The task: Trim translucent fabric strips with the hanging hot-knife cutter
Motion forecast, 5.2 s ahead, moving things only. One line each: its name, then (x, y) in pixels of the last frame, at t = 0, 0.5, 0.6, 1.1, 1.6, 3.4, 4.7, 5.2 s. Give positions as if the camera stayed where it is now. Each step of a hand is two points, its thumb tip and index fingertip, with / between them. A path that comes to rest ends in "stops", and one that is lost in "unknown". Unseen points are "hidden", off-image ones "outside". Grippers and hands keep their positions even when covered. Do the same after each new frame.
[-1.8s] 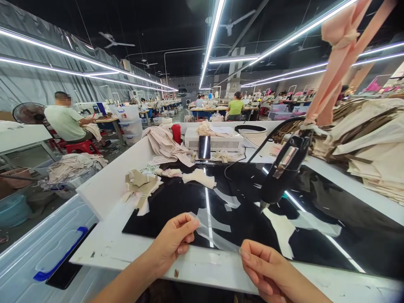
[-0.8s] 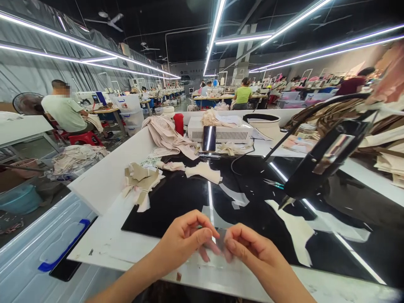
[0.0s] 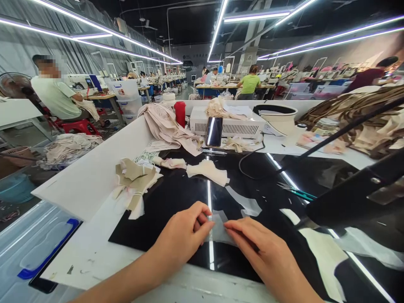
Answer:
black hot-knife cutter: (360, 194) (360, 194) (360, 194) (360, 194) (360, 194) hidden (285, 174) (287, 174)
translucent fabric strip: (219, 229) (216, 229) (216, 229) (215, 229) (214, 228) (230, 244) stops
left hand: (213, 223)/(211, 223) (207, 227)/(204, 234) (207, 227)/(204, 234) (206, 227)/(203, 234) (206, 221)/(205, 228) (228, 252)/(224, 247) stops

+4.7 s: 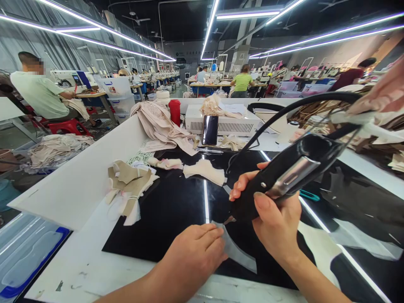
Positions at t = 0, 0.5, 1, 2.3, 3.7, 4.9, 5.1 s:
black hot-knife cutter: (287, 175) (288, 175) (279, 175) (362, 205) (349, 211) (360, 214) (361, 214)
translucent fabric strip: (231, 247) (231, 246) (232, 247) (231, 246) (218, 230) (218, 227) (218, 226)
left hand: (230, 253)/(224, 247) (230, 254)/(224, 247) (230, 253)/(225, 246) (228, 253)/(226, 246) (244, 257)/(245, 254) (256, 277)/(251, 264) (257, 277)/(253, 263)
right hand: (251, 190)/(258, 171) (252, 189)/(259, 172) (249, 188)/(255, 169) (326, 222)/(319, 190) (327, 235)/(324, 199) (334, 242)/(328, 205) (332, 240)/(329, 206)

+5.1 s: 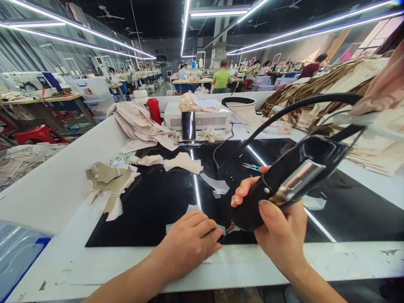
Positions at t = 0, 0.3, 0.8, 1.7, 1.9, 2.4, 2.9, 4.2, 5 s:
black hot-knife cutter: (289, 178) (295, 176) (282, 176) (265, 172) (227, 173) (202, 172) (205, 175) (189, 172) (188, 176)
translucent fabric strip: (194, 210) (194, 209) (194, 210) (193, 224) (184, 226) (182, 230) (184, 230) (182, 223) (178, 227)
left hand: (225, 243)/(223, 234) (223, 244)/(221, 236) (224, 244)/(222, 237) (174, 234)/(179, 219) (169, 241)/(172, 226) (168, 230)/(170, 233) (172, 232)/(170, 232) (169, 228)/(169, 224) (154, 224)/(165, 223)
right hand: (257, 197)/(261, 174) (261, 193)/(264, 171) (251, 191)/(258, 172) (229, 190)/(235, 178) (194, 191)/(209, 177) (172, 188)/(190, 175) (175, 191)/(193, 178) (163, 185)/(178, 174) (161, 188)/(177, 182)

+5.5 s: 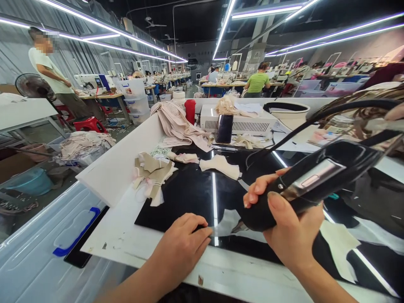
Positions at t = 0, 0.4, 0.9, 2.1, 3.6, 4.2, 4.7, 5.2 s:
black hot-knife cutter: (308, 183) (320, 176) (291, 169) (300, 188) (350, 177) (334, 177) (334, 176) (337, 181)
translucent fabric strip: (229, 224) (232, 226) (232, 226) (226, 230) (238, 220) (237, 223) stops
left hand: (208, 237)/(215, 234) (219, 236)/(227, 225) (224, 251)/(231, 215) (224, 250)/(234, 217) (240, 233)/(246, 216) (246, 260)/(252, 220) (246, 260)/(254, 220) (246, 261)/(256, 220)
right hand: (264, 189)/(279, 176) (274, 182)/(290, 169) (253, 177)/(268, 168) (257, 198)/(266, 180) (292, 183)/(315, 177) (281, 180)/(303, 175) (284, 180)/(305, 169) (287, 186)/(302, 172)

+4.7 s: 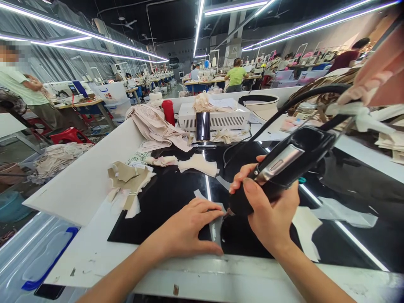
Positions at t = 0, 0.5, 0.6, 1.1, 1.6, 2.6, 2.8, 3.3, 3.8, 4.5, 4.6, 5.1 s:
black hot-knife cutter: (281, 168) (281, 174) (280, 176) (287, 190) (289, 191) (286, 176) (285, 178) (291, 174) (286, 183) (284, 190) (311, 182) (318, 176)
translucent fabric strip: (215, 224) (216, 223) (216, 224) (217, 223) (216, 224) (220, 222) (220, 222) (222, 220) (220, 221) (220, 224) (222, 225) (229, 225)
left hand: (224, 258)/(230, 216) (224, 259)/(231, 217) (224, 260)/(231, 217) (224, 258)/(232, 220) (223, 258)/(229, 220) (216, 234)/(223, 228) (216, 236)/(224, 228) (217, 242)/(226, 232) (217, 248)/(227, 236) (220, 253)/(225, 239) (220, 250)/(222, 240) (225, 248)/(235, 227)
right hand: (241, 177)/(260, 163) (241, 184)/(256, 167) (239, 185)/(255, 169) (245, 203)/(256, 178) (245, 204)/(257, 180) (244, 186)/(260, 167) (243, 189)/(258, 170) (248, 183)/(266, 166) (243, 192)/(259, 174) (244, 197)/(258, 176) (256, 188)/(274, 171) (267, 181)/(287, 165)

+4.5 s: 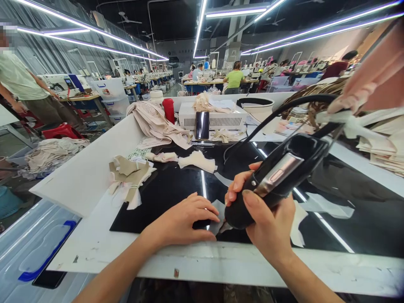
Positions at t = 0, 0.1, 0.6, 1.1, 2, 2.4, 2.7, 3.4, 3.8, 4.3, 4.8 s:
black hot-knife cutter: (276, 178) (298, 171) (299, 168) (289, 169) (297, 168) (309, 167) (306, 168) (296, 164) (323, 144) stops
translucent fabric strip: (217, 215) (219, 216) (225, 217) (225, 216) (227, 216) (228, 215) (229, 214) (217, 215) (215, 214) (208, 215) (198, 163)
left hand: (217, 242)/(222, 229) (217, 238)/(219, 230) (222, 237)/(231, 219) (220, 236)/(229, 219) (219, 235)/(229, 219) (218, 235)/(229, 219) (218, 235)/(229, 219) (210, 208)/(214, 198) (209, 208)/(210, 212) (201, 205)/(202, 208) (194, 167)/(192, 158)
right hand: (242, 185)/(254, 168) (253, 177)/(268, 163) (262, 172)/(279, 159) (257, 171)/(276, 162) (263, 171)/(280, 159) (274, 168)/(291, 158) (274, 168)/(290, 158) (272, 167)/(285, 161) (305, 180)/(334, 153) (214, 200)/(216, 208) (205, 165)/(203, 170)

